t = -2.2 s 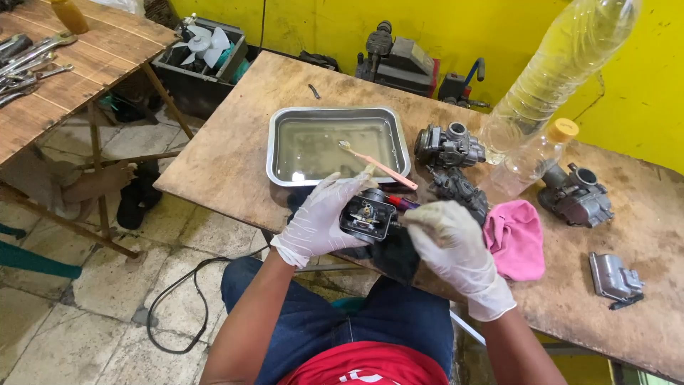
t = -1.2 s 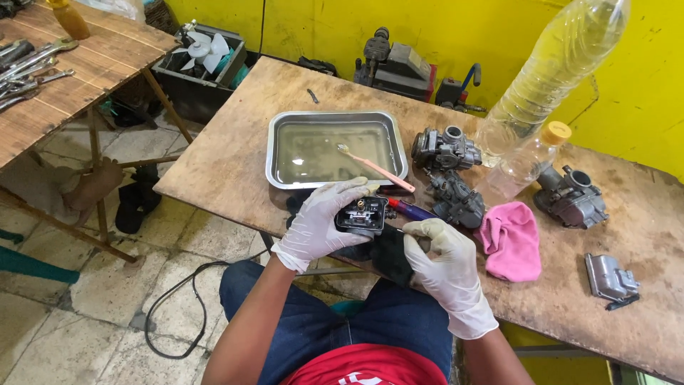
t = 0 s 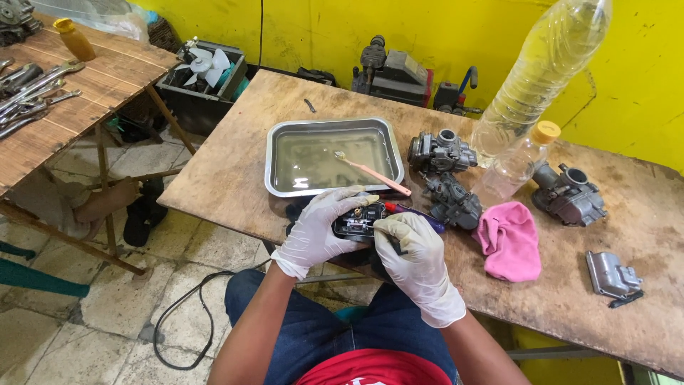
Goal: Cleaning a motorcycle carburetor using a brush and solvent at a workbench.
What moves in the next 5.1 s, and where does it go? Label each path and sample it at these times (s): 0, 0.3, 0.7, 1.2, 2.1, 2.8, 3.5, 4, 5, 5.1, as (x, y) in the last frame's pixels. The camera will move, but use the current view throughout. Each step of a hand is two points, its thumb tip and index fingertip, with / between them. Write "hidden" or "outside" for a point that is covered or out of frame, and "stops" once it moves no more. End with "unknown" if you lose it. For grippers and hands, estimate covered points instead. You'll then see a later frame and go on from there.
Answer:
left hand: (375, 250)/(374, 202) (373, 249)/(374, 202) (371, 233)/(374, 197) (370, 222)/(378, 200) (375, 235)/(388, 200) (371, 232)/(388, 206) (373, 229)/(384, 207) (363, 226)/(368, 203) stops
right hand: (376, 229)/(374, 228) (376, 229)/(375, 229) (376, 229)/(375, 229) (377, 232)/(376, 231) (380, 229)/(380, 231) (379, 234)/(381, 237) (383, 235)/(391, 232) (375, 229)/(384, 222) (370, 233)/(381, 225) (370, 232)/(379, 225)

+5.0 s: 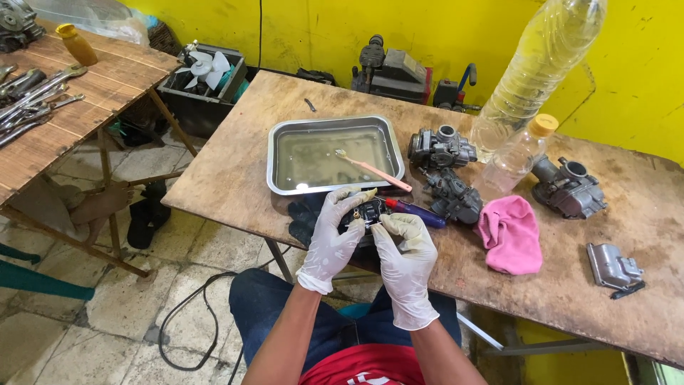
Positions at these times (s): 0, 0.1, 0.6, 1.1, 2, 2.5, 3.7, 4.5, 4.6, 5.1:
left hand: (365, 221)/(369, 197) (365, 220)/(369, 196) (363, 217)/(364, 192) (365, 217)/(362, 187) (364, 222)/(364, 191) (367, 223)/(369, 187) (360, 219)/(361, 183) (361, 220)/(363, 184) (361, 220)/(364, 184) (367, 222)/(373, 192)
right hand: (372, 226)/(383, 218) (372, 225)/(381, 218) (376, 220)/(384, 212) (375, 223)/(387, 208) (377, 224)/(386, 211) (387, 220)/(392, 218) (383, 222)/(387, 216) (381, 221)/(384, 217) (381, 223)/(385, 217) (386, 219)/(390, 219)

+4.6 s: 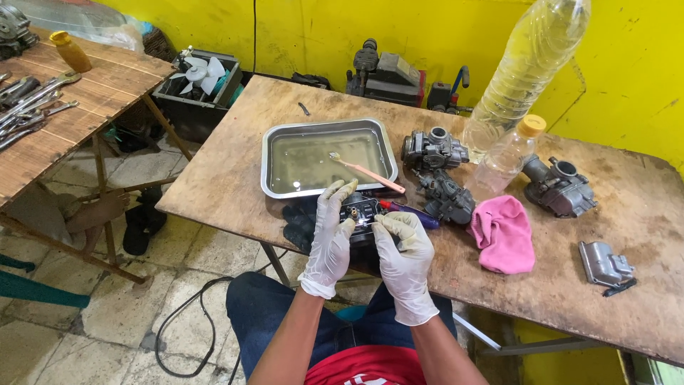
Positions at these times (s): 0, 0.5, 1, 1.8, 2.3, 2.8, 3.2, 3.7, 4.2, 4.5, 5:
thin metal float pin: hidden hidden hidden hidden hidden hidden hidden (367, 224) (374, 225) (378, 225) (381, 224)
left hand: (354, 222)/(356, 185) (359, 224)/(366, 193) (365, 200)/(341, 180) (343, 205)/(347, 185) (342, 222)/(358, 190) (345, 218)/(354, 193) (341, 212)/(357, 196) (360, 218)/(362, 200) (367, 218)/(370, 203) (369, 219)/(374, 202) (373, 220)/(376, 204)
right hand: (374, 224)/(378, 218) (379, 220)/(383, 220) (350, 237)/(383, 212) (355, 230)/(383, 214) (356, 230)/(384, 210) (360, 232)/(377, 209) (370, 229)/(375, 215) (373, 225)/(374, 220) (383, 224)/(382, 223) (388, 222)/(384, 224) (394, 217)/(389, 224)

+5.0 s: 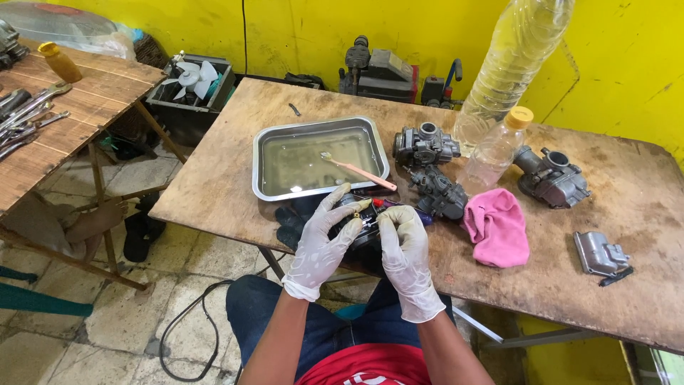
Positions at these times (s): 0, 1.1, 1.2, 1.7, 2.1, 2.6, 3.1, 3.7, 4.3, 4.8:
left hand: (363, 220)/(366, 203) (361, 227)/(369, 201) (361, 226)/(368, 200) (362, 224)/(367, 198) (357, 221)/(364, 196) (359, 222)/(365, 197) (355, 221)/(362, 197) (362, 224)/(366, 207) (367, 220)/(370, 214) (371, 222)/(373, 217)
right hand: (384, 216)/(380, 223) (379, 221)/(378, 228) (379, 221)/(378, 227) (378, 224)/(377, 224) (362, 230)/(373, 218) (375, 222)/(376, 220) (370, 225)/(372, 219) (379, 223)/(379, 221) stops

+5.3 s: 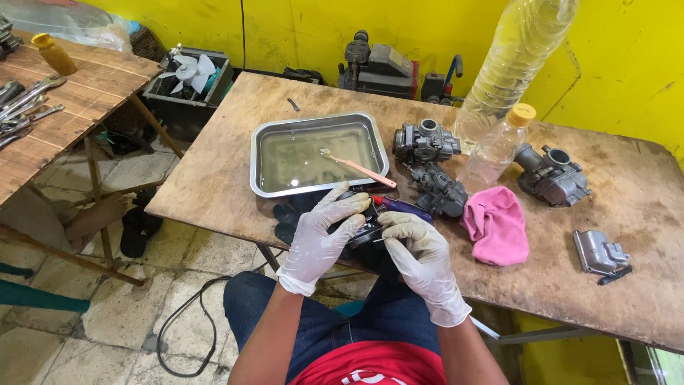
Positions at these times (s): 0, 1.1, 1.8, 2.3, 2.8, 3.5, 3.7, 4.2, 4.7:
open grey carburetor with black float: (362, 228) (361, 226) (355, 230) (366, 226) (363, 217) (363, 213) (363, 215) stops
thin metal float pin: (378, 240) (379, 248) hidden hidden hidden (381, 230) (382, 235) (385, 236) (394, 230)
left hand: (366, 217)/(369, 207) (375, 238)/(364, 209) (364, 250)/(346, 226) (379, 238)/(362, 220) (371, 241)/(352, 227) (366, 246)/(352, 223) (360, 242)/(353, 225) (367, 246)/(353, 226) (359, 242)/(355, 230)
right hand: (384, 237)/(384, 234) (389, 246)/(386, 245) (389, 234)/(387, 230) (395, 227)/(394, 224) (391, 225)/(388, 224) (390, 231)/(390, 229) (390, 235)/(392, 236) (392, 237)/(394, 234) (402, 232)/(404, 230)

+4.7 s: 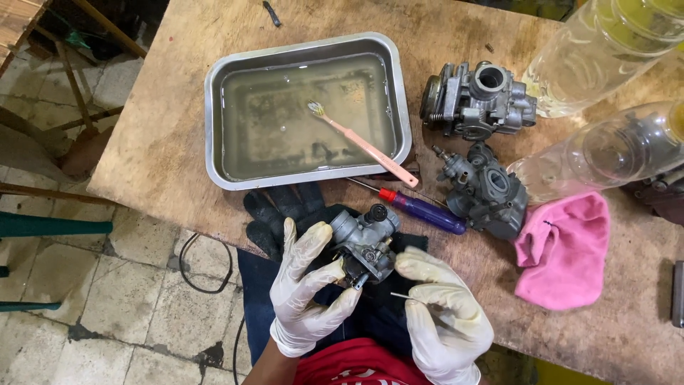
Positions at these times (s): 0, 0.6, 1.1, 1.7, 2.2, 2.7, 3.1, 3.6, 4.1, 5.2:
open grey carburetor with black float: (363, 245) (363, 245) (361, 246) (359, 243) (357, 248) (361, 244) (362, 243) (360, 245) (358, 254) (354, 260)
thin metal float pin: (400, 295) (364, 289) hidden hidden (381, 273) (393, 285) (371, 291) (374, 284) (372, 290) (357, 301)
left hand: (351, 281)/(345, 268) (351, 282)/(344, 267) (349, 285)/(342, 270) (347, 285)/(343, 262) (346, 285)/(340, 265) (339, 281)/(346, 261) (337, 282)/(344, 259) (329, 278)/(343, 263) (338, 287)/(343, 267) (347, 286)/(346, 273)
right hand: (412, 301)/(415, 296) (379, 293)/(377, 292) (380, 293)/(365, 284) (379, 275)/(353, 279) (397, 270)/(397, 275) (405, 283)/(410, 290) (384, 290)/(388, 293) (387, 284)/(389, 290) (387, 292)/(385, 298) (368, 299)/(366, 304)

